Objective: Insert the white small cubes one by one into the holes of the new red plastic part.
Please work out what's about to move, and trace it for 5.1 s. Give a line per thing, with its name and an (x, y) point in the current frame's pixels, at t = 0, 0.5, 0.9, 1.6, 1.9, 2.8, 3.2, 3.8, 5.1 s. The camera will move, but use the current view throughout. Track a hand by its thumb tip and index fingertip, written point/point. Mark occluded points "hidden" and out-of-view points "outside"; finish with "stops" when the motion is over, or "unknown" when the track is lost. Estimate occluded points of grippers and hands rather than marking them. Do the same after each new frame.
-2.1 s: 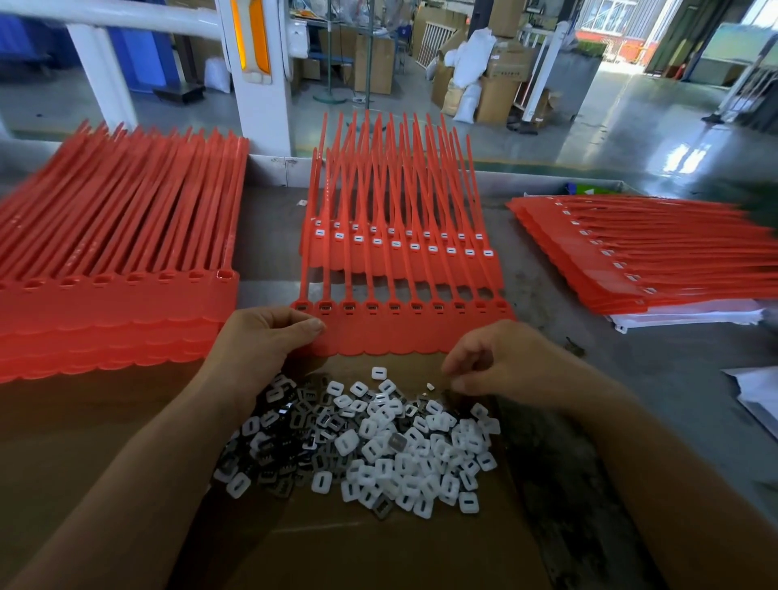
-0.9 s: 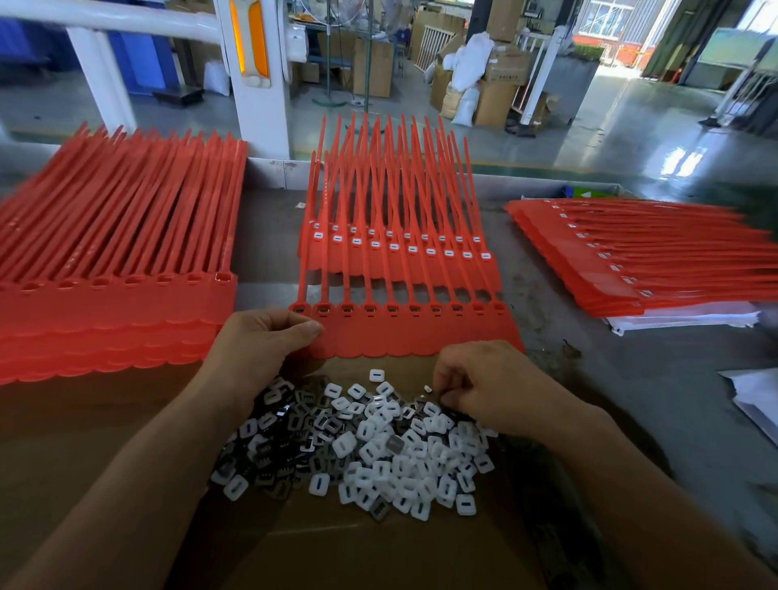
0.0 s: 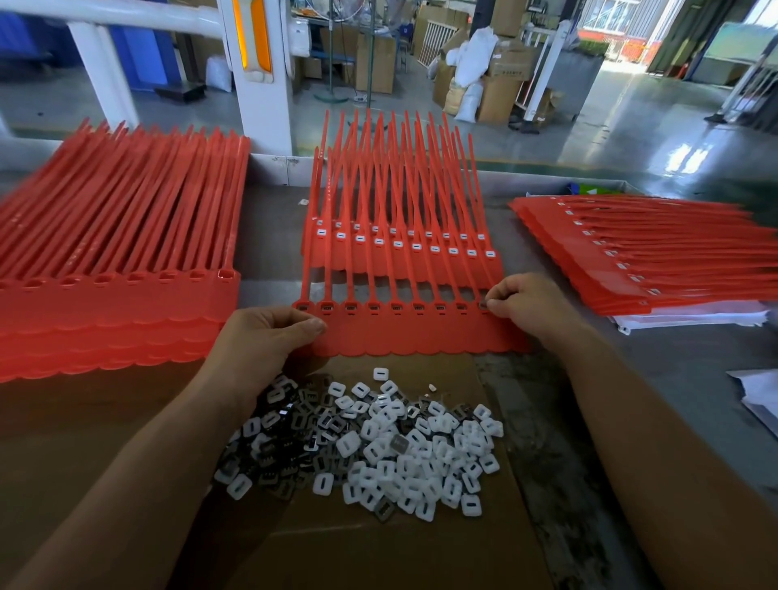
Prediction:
small metal clip: hidden hidden hidden hidden (452, 408) (473, 356) (507, 313) (512, 297) (503, 302)
right hand: (486, 302)/(483, 305) (485, 303)/(478, 309) (479, 304)/(481, 305) (463, 370)/(463, 364) (449, 417)/(440, 408) (466, 351)/(471, 362) (502, 316)/(508, 311) (514, 294)/(510, 293) (511, 297)/(497, 294)

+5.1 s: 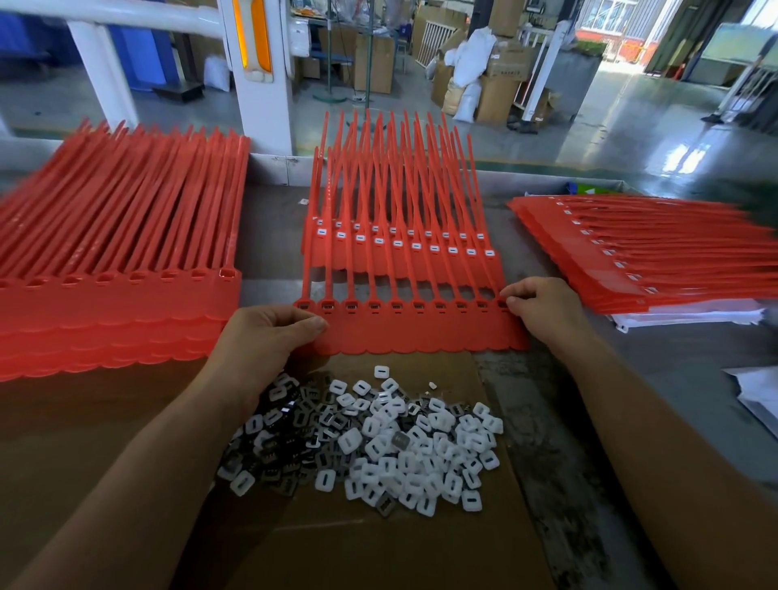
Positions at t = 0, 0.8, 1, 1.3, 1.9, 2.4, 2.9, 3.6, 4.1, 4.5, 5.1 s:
small white plastic insert: (382, 371) (381, 371) (380, 373) (358, 322) (304, 304) stops
small white plastic insert: (361, 387) (361, 387) (361, 387) (361, 387) (361, 387) (361, 387) (361, 387) (359, 389) (357, 347) (339, 311) (327, 304)
left hand: (325, 321)/(332, 329) (329, 327)/(339, 332) (332, 333)/(340, 333) (334, 337)/(342, 342) (334, 336)/(346, 337) (337, 339)/(345, 335) (336, 342)/(346, 336) (314, 342)/(343, 340) (315, 344)/(344, 347) (315, 343)/(345, 347) (315, 346)/(343, 340)
right hand: (510, 296)/(496, 293) (366, 367)/(369, 363) (365, 367)/(371, 367) (351, 324)/(344, 320) (302, 301)/(296, 299) (302, 299)/(303, 290) (300, 303)/(307, 290) (351, 385)/(354, 375) (350, 344)/(354, 348) (337, 313)/(329, 305) (324, 298)/(317, 295)

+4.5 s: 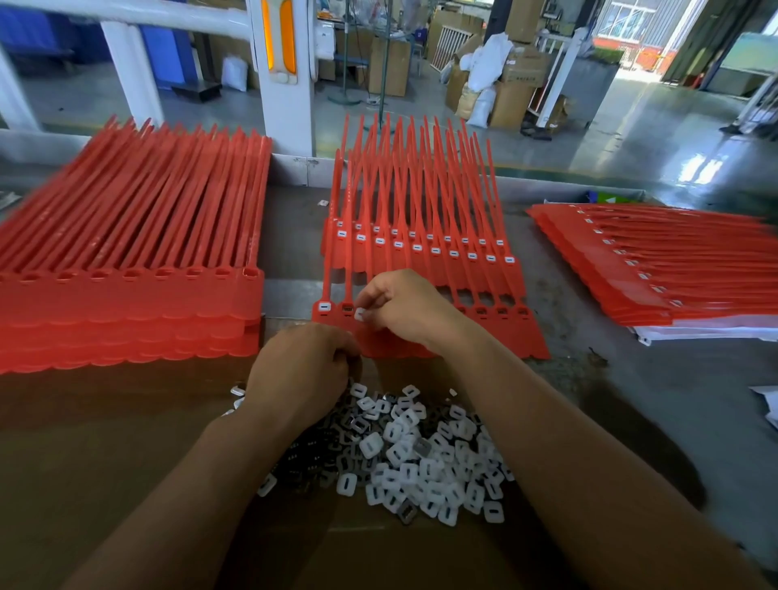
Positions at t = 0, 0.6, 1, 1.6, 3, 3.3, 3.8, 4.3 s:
small white plastic insert: (360, 314) (347, 306) stops
small white plastic insert: (359, 391) (359, 391) (359, 391) (359, 391) (371, 364) (392, 334) (375, 300) (370, 307)
left hand: (336, 345)/(366, 350) (336, 348)/(363, 343) (336, 346)/(365, 337) (337, 344)/(363, 334) (322, 340)/(356, 313) (324, 340)/(356, 313) stops
right hand: (357, 316)/(349, 307) (344, 300)/(337, 297) (346, 295)/(339, 299) (339, 302)/(350, 288) (363, 353)/(365, 357) (379, 347)/(379, 334) (371, 294)/(365, 291) (364, 302)/(358, 299)

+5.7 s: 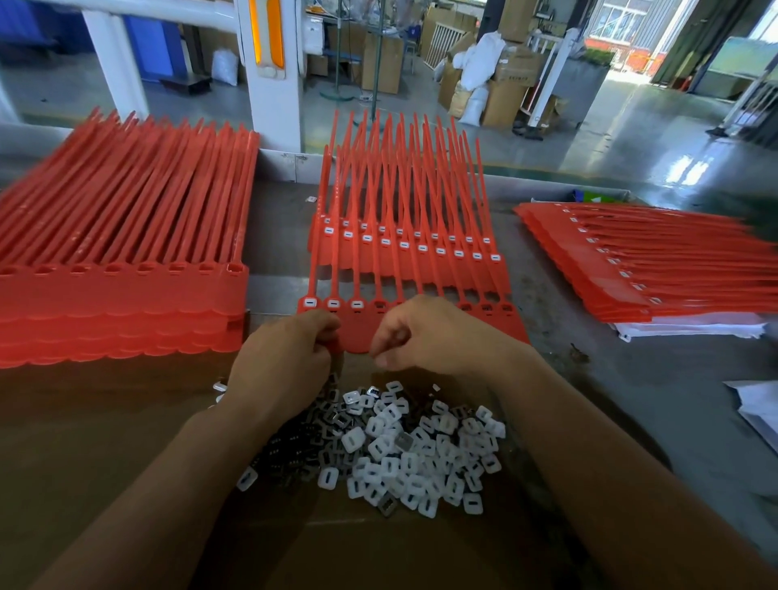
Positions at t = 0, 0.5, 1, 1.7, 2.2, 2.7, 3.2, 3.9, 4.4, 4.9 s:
small white plastic insert: (394, 387) (392, 388) (391, 386) (388, 295) (381, 303) stops
right hand: (369, 362)/(362, 355) (383, 386)/(381, 384) (386, 382)/(384, 380) (389, 292)/(378, 291) (376, 297)/(372, 294) (379, 302)/(381, 296) (368, 304)/(376, 292) (380, 372)/(378, 370) (370, 390)/(380, 388) (377, 394)/(379, 384)

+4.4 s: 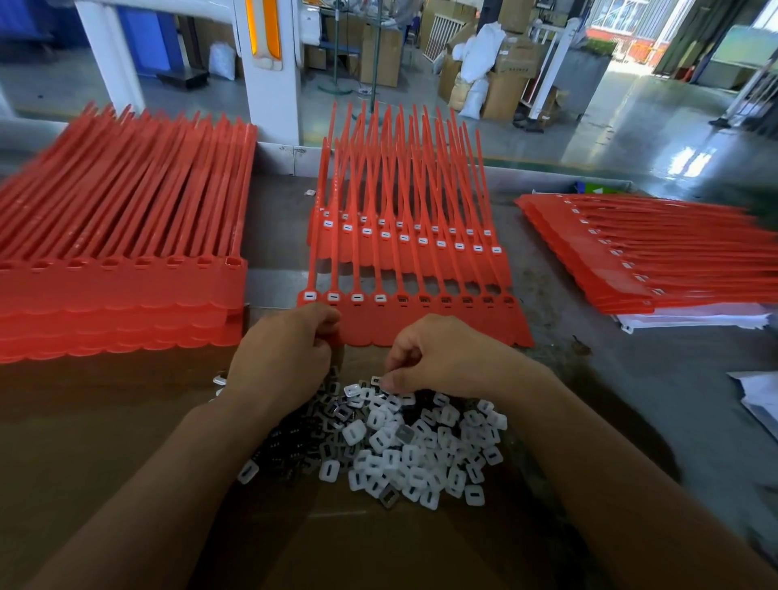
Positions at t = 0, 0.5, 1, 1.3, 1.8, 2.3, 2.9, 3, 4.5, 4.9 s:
small white plastic insert: (389, 391) (391, 380) (415, 288) (405, 292) (401, 297) stops
small white plastic insert: hidden hidden (410, 397) (410, 397) (410, 397) (410, 397) (410, 397) (410, 397) (425, 297) (423, 298)
right hand: (370, 383)/(380, 381) (377, 387)/(379, 377) (413, 284)/(407, 286) (403, 285)/(399, 288) (397, 291)/(396, 293) (396, 299)/(401, 281) (393, 311)/(395, 304) (389, 360)/(387, 355) (423, 292)/(416, 286) (420, 298)/(413, 288)

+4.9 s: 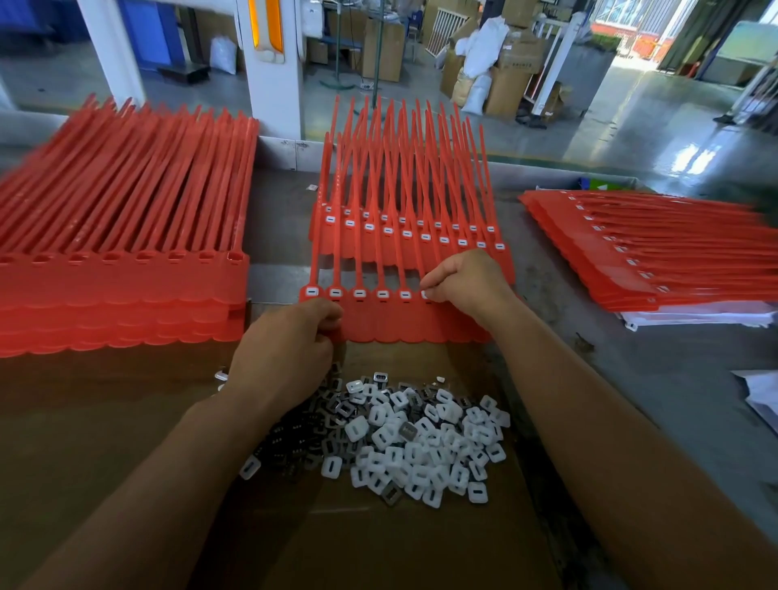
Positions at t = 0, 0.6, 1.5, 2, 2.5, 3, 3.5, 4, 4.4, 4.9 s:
small white plastic insert: hidden hidden hidden (377, 397) (374, 400) (438, 319) (452, 292) stops
right hand: (422, 294)/(416, 284) (421, 295)/(421, 284) (346, 385)/(339, 376) (359, 367)/(345, 369) (366, 397)/(364, 392) (432, 322)/(429, 305) (452, 286)/(442, 281) (446, 289)/(437, 282) (441, 298)/(440, 282) (441, 291)/(442, 280)

